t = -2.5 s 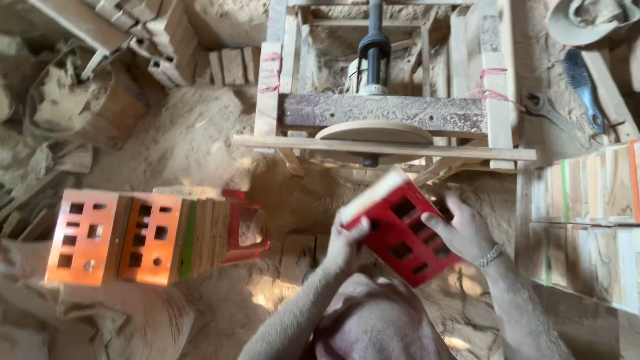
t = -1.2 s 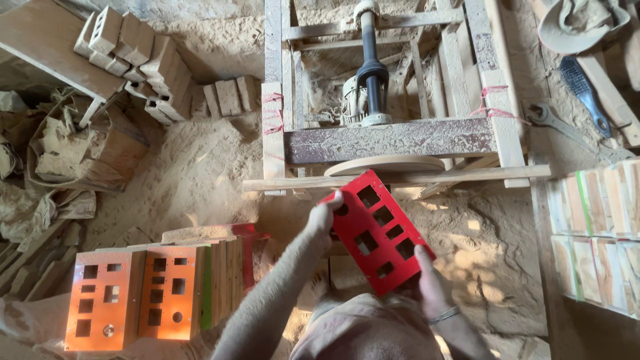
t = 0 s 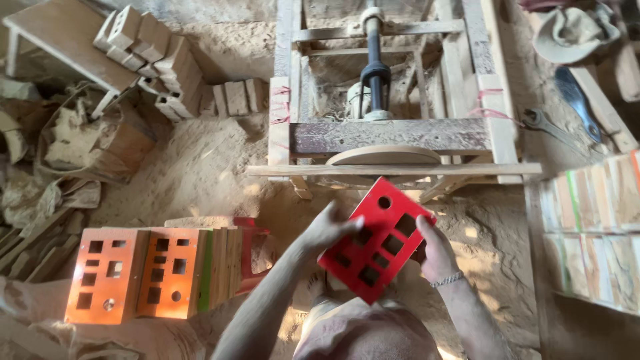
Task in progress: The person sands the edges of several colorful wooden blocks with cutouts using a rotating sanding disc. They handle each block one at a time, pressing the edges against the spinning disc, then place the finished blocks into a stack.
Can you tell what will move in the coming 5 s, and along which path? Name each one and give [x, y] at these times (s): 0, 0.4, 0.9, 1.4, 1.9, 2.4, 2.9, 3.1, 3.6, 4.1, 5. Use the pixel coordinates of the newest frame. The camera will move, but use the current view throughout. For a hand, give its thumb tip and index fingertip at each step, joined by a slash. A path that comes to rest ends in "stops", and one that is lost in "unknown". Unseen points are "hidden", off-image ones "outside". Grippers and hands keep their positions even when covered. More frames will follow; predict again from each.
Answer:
red wooden block with cutouts: [376, 240] [383, 219] [373, 217] [345, 229] [407, 214] [404, 204] [388, 211] [396, 205] [377, 247] [382, 220] [358, 199]
left hand: [362, 225]/[349, 216] [342, 232]/[348, 240] [332, 222]/[347, 232] [318, 196]/[312, 201] [356, 204]/[362, 208] [356, 195]/[355, 208] [348, 185]/[353, 195] [349, 193]/[349, 207] [376, 204]/[369, 195] [344, 228]/[350, 233] [325, 181]/[327, 193]
right hand: [422, 218]/[412, 213] [414, 181]/[408, 185] [408, 184]/[402, 191] [394, 233]/[391, 230] [450, 205]/[441, 207] [445, 192]/[439, 202] [433, 205]/[425, 209] [436, 190]/[436, 196] [409, 243]/[403, 237] [419, 186]/[408, 188] [407, 194]/[398, 198]

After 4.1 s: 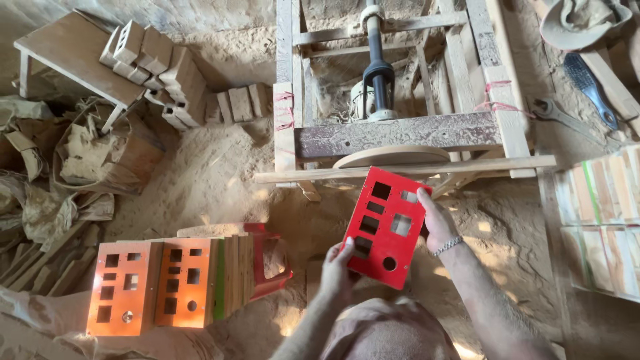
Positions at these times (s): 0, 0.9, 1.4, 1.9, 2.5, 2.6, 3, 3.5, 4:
red wooden block with cutouts: [386, 227] [361, 206] outside outside outside outside hidden hidden hidden
orange wooden block with cutouts: [120, 288] [120, 288] [120, 288] [120, 288] [120, 288] [120, 288] [120, 288] [131, 268] [125, 255]
left hand: [349, 238]/[355, 241] [325, 190]/[329, 202] [471, 239]/[471, 190] outside outside outside [375, 255]/[381, 236] [164, 263]/[153, 262] [151, 246]/[151, 253]
right hand: [422, 189]/[410, 191] [410, 198]/[401, 202] outside outside outside outside [472, 267]/[481, 255] [393, 248]/[396, 234] [433, 253]/[435, 245]

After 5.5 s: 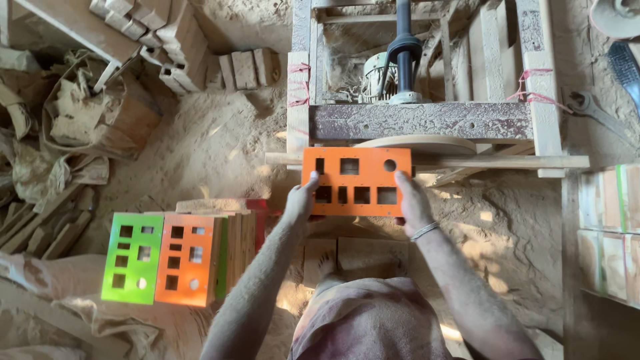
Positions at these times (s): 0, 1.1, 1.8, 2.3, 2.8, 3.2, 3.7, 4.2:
orange wooden block with cutouts: [356, 181] [482, 189] [386, 252] [368, 213] [443, 212] [479, 215] [409, 294] [356, 195]
left hand: [316, 174]/[322, 187] [442, 178]/[429, 190] [364, 229]/[370, 226] [348, 198]/[349, 207] [415, 201]/[408, 211] [455, 199]/[442, 205] [372, 283]/[370, 254] [324, 191]/[326, 201]
right hand: [399, 173]/[394, 175] [532, 177]/[523, 184] [422, 219]/[418, 213] [397, 190]/[391, 193] [466, 194]/[462, 200] [499, 196]/[490, 194] [437, 253]/[454, 217] [410, 183]/[398, 190]

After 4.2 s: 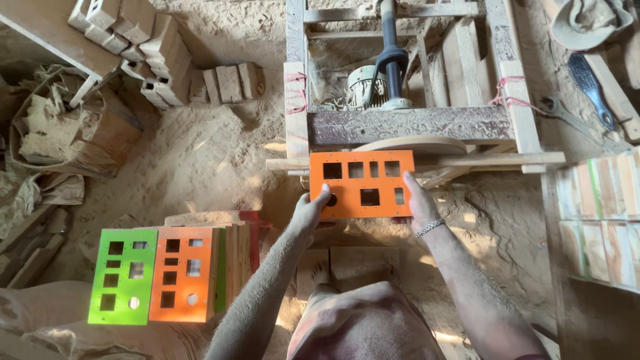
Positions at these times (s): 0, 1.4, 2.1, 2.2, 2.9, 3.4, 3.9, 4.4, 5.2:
orange wooden block with cutouts: [362, 184] [485, 200] [386, 211] [382, 204] [433, 205] [482, 194] [456, 241] [442, 203] [400, 218]
left hand: [325, 186]/[325, 196] [441, 206]/[399, 193] [362, 199]/[363, 202] [353, 190]/[355, 197] [410, 184]/[401, 194] [461, 180]/[447, 190] [428, 244]/[418, 224] [394, 202]/[401, 200] [364, 176]/[377, 187]
right hand: [408, 175]/[395, 183] [519, 190]/[526, 197] [411, 194]/[394, 192] [404, 184]/[390, 183] [460, 181]/[449, 189] [509, 179]/[492, 183] [490, 236]/[495, 207] [486, 189]/[470, 190] [444, 227]/[424, 232]

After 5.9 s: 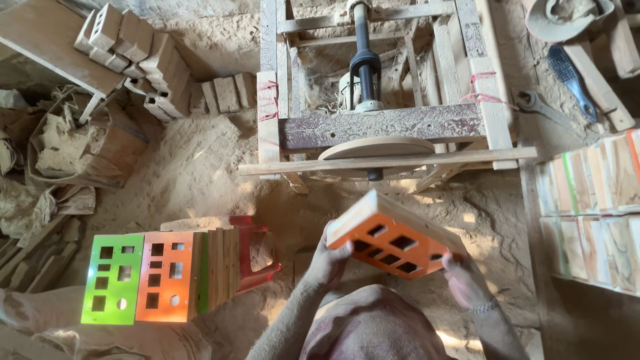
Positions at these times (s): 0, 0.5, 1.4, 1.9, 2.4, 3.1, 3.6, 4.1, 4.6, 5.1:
orange wooden block with cutouts: [394, 238] [398, 199] [352, 227] [370, 222] [373, 216] [340, 236] [374, 229] [394, 195] [367, 209] [374, 209]
left hand: [349, 240]/[347, 220] [349, 195]/[354, 199] [332, 186]/[338, 185] [333, 232]/[338, 232] [328, 220]/[345, 226] [306, 214]/[308, 205] [320, 220]/[329, 215] [346, 188]/[344, 199] [331, 177]/[329, 189] [334, 178]/[331, 190]
right hand: [446, 253]/[439, 247] [435, 182]/[448, 179] [385, 248]/[391, 241] [410, 194]/[398, 193] [400, 175]/[395, 181] [373, 237]/[381, 227] [420, 215]/[418, 211] [433, 174]/[428, 177] [412, 206]/[407, 209] [414, 199]/[417, 201]

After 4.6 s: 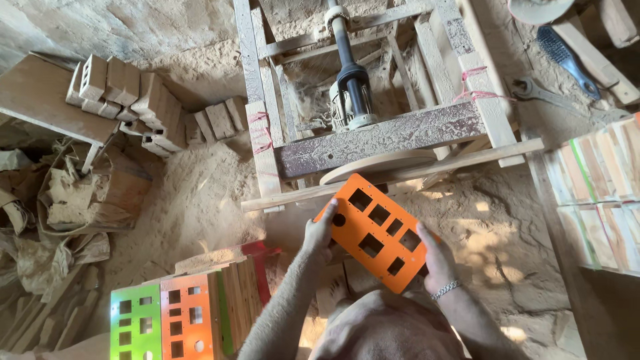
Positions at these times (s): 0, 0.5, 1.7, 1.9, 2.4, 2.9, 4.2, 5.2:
orange wooden block with cutouts: [376, 232] [384, 231] [383, 232] [379, 238] [340, 236] [331, 228] hidden hidden
left hand: [334, 206]/[334, 215] [338, 206]/[336, 216] [345, 258]/[348, 260] [341, 262]/[346, 266] [299, 234]/[311, 239] [298, 242]/[308, 245] [453, 253]/[448, 242] [226, 308]/[206, 311]
right hand: [422, 225]/[417, 225] [423, 215]/[426, 214] [406, 190]/[404, 199] [402, 194]/[403, 206] [386, 210]/[382, 216] [380, 201]/[375, 208] unknown

